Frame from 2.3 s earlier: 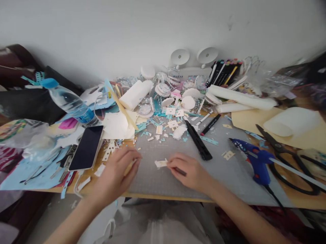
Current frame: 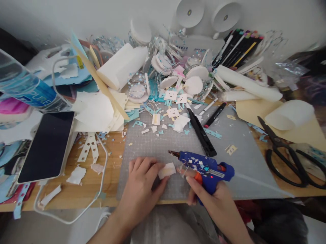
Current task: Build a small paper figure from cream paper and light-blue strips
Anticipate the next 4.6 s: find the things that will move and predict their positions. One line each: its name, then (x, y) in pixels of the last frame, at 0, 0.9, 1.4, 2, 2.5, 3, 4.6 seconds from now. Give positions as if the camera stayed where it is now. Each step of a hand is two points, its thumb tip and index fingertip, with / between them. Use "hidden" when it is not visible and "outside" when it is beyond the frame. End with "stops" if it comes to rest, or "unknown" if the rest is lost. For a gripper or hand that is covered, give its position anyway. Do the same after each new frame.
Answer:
folded white and cream paper piece: (167, 170) (167, 171) (167, 170) (167, 170) (167, 170) (167, 170) (175, 178)
blue hot glue gun: (206, 169) (209, 178) (208, 177) (209, 182) (213, 187) (210, 181) (257, 160)
left hand: (164, 174)/(166, 168) (163, 174)/(166, 169) (164, 174)/(167, 165) (165, 174)/(167, 167) (165, 175)/(167, 168) (165, 175)/(167, 167) (168, 186)/(176, 170)
right hand: (187, 175)/(181, 172) (203, 185)/(207, 192) (206, 183)/(208, 183) (209, 188)/(211, 188) (211, 191)/(212, 189) (209, 186)/(210, 185) unknown

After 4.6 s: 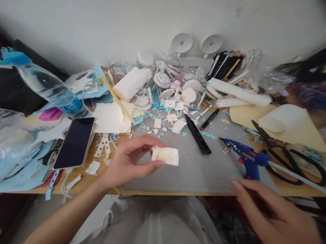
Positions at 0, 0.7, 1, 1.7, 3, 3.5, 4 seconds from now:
folded white and cream paper piece: (166, 156) (161, 141) (160, 142) (161, 142) (162, 145) (158, 148) (163, 146)
left hand: (162, 165)/(166, 149) (161, 151)/(162, 137) (160, 152)/(163, 138) (162, 150)/(169, 138) (162, 154)/(167, 140) (164, 149)/(161, 150) (161, 144)/(160, 147)

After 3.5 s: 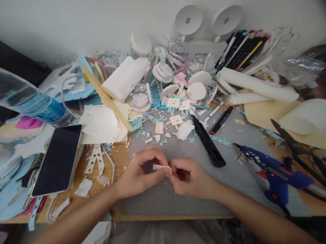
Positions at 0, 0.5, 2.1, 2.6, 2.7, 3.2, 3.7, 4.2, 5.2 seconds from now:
folded white and cream paper piece: (162, 169) (170, 172) (160, 191) (160, 191) (160, 191) (158, 179) stops
blue hot glue gun: (274, 173) (274, 173) (280, 156) (286, 163) stops
small white folded strip: (149, 140) (149, 140) (150, 190) (142, 215) (136, 212) (141, 218) (133, 191) stops
white and cream paper square: (159, 127) (159, 127) (159, 127) (159, 127) (159, 127) (159, 127) (157, 129) (168, 135) (172, 153)
left hand: (170, 169)/(167, 170) (167, 165)/(165, 169) (154, 183)/(157, 189) (146, 210)/(148, 206) (138, 209)/(141, 205) (141, 219)/(141, 216) (135, 192)/(136, 187) (135, 194)/(137, 184) (137, 194)/(136, 179)
right hand: (170, 181)/(181, 180) (172, 167)/(176, 168) (273, 169)/(277, 171) (266, 204)/(264, 194) (251, 199)/(247, 191) (164, 182)/(160, 171) (159, 134)/(155, 126) (169, 143)/(167, 125) (224, 184)/(220, 179)

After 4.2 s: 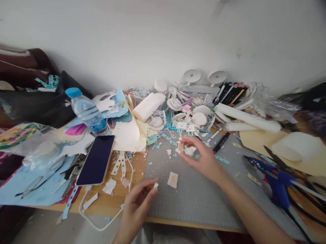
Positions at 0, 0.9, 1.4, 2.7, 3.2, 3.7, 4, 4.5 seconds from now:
blue hot glue gun: (274, 178) (274, 178) hidden (241, 219) (241, 220) (244, 224) (245, 227) (247, 233)
small white folded strip: (156, 185) (156, 184) (164, 193) (181, 211) (178, 212) (179, 213) (179, 211) (178, 209)
white and cream paper square: (181, 146) (184, 161) stops
left hand: (155, 190)/(157, 182) (157, 190)/(156, 178) (165, 199)/(165, 186) (186, 224)/(183, 201) (186, 229)/(180, 204) (187, 231)/(180, 204) (187, 228)/(180, 202) (186, 227)/(179, 202)
right hand: (181, 152)/(180, 139) (227, 192)/(222, 186) unknown

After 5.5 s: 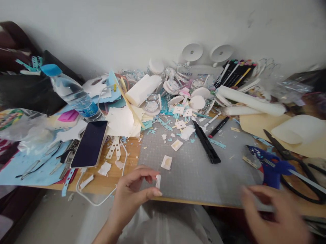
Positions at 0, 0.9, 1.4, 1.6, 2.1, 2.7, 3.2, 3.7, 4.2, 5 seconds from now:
folded white and cream paper piece: (167, 162) (170, 136) (167, 146) (169, 145) (169, 145) (168, 145) (165, 152) (168, 148) (169, 155) (169, 158)
small white folded strip: (158, 181) (158, 132) (163, 148) (164, 149) (166, 150) (166, 150) (166, 156) (168, 152) (169, 158) (167, 156)
left hand: (163, 192)/(159, 177) (161, 138)/(160, 129) (165, 151)/(166, 138) (165, 151)/(167, 139) (167, 152)/(170, 140) (167, 151)/(171, 139) (165, 145)/(164, 145) (166, 146)/(165, 146) (166, 151)/(164, 154) (167, 152)/(164, 157)

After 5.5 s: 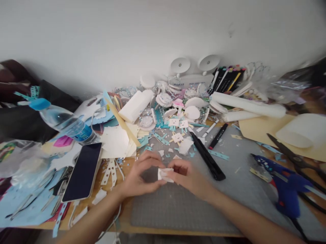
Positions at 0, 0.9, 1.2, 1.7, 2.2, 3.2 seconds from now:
folded white and cream paper piece: (166, 175) (166, 182) stops
small white folded strip: (166, 175) (166, 182) stops
left hand: (165, 183)/(166, 167) (149, 154)/(143, 159) (155, 145)/(159, 145) (153, 143)/(157, 145) (116, 129)/(126, 128) unknown
right hand: (164, 171)/(168, 176) (179, 165)/(193, 179) (174, 172)/(189, 185) (169, 169)/(183, 182) (170, 170)/(184, 181) (173, 164)/(185, 178)

